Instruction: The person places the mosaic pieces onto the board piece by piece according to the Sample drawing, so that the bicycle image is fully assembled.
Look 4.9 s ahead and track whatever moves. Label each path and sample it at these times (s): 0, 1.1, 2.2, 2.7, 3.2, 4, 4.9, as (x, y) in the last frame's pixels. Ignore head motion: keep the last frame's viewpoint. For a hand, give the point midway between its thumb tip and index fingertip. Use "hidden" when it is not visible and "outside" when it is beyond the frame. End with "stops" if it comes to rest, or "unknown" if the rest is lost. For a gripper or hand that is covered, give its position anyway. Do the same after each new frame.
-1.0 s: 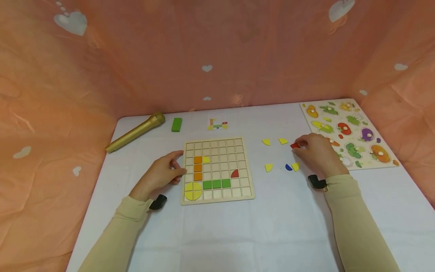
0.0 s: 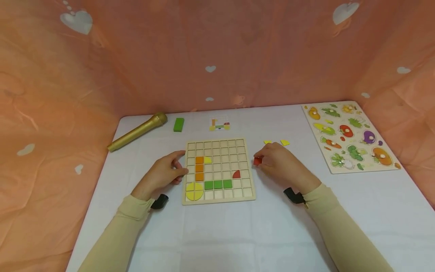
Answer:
red square mosaic piece: (258, 161) (244, 173) stops
right hand: (256, 163) (242, 175) (245, 172) (271, 167) (293, 171) (299, 170) (289, 152)

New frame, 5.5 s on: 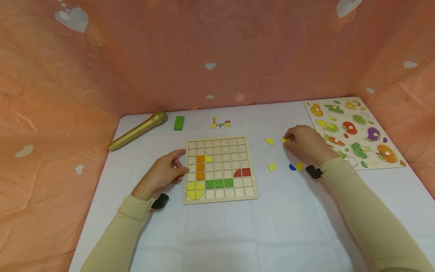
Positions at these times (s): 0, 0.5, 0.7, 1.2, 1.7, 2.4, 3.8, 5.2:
yellow quarter-circle mosaic piece: (285, 140) (264, 155) (253, 166) (239, 182) stops
yellow quarter-circle mosaic piece: (272, 167) (272, 167) (272, 167) (272, 167) (272, 167) (272, 167) (271, 168) (263, 170)
right hand: (281, 143) (264, 157) (252, 167) (238, 183) (237, 184) (237, 184) (263, 172) (261, 173)

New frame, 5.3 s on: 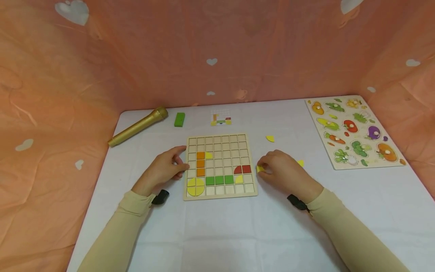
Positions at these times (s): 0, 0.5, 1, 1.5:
yellow quarter-circle mosaic piece: (260, 168) (250, 176) (248, 178) (247, 179)
right hand: (257, 171) (245, 178) stops

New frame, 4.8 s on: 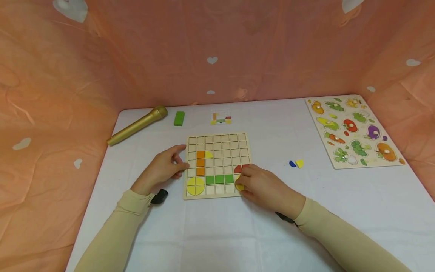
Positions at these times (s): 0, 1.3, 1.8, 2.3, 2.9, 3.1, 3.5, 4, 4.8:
yellow quarter-circle mosaic piece: (300, 163) (300, 163) (300, 163) (300, 163) (301, 164) (300, 165) (296, 167) (265, 177) (249, 185)
right hand: (238, 190) (243, 186) (286, 169) (298, 166) (296, 167) (296, 168) (290, 171) (260, 181) (245, 189)

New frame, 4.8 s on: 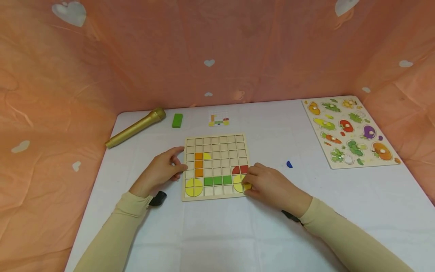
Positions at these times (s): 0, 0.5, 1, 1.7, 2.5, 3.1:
blue semicircle mosaic piece: (289, 164) (289, 164) (289, 164) (290, 165) (288, 163) (268, 162)
right hand: (243, 190) (246, 189) (249, 185) (285, 168) (286, 166) (268, 165)

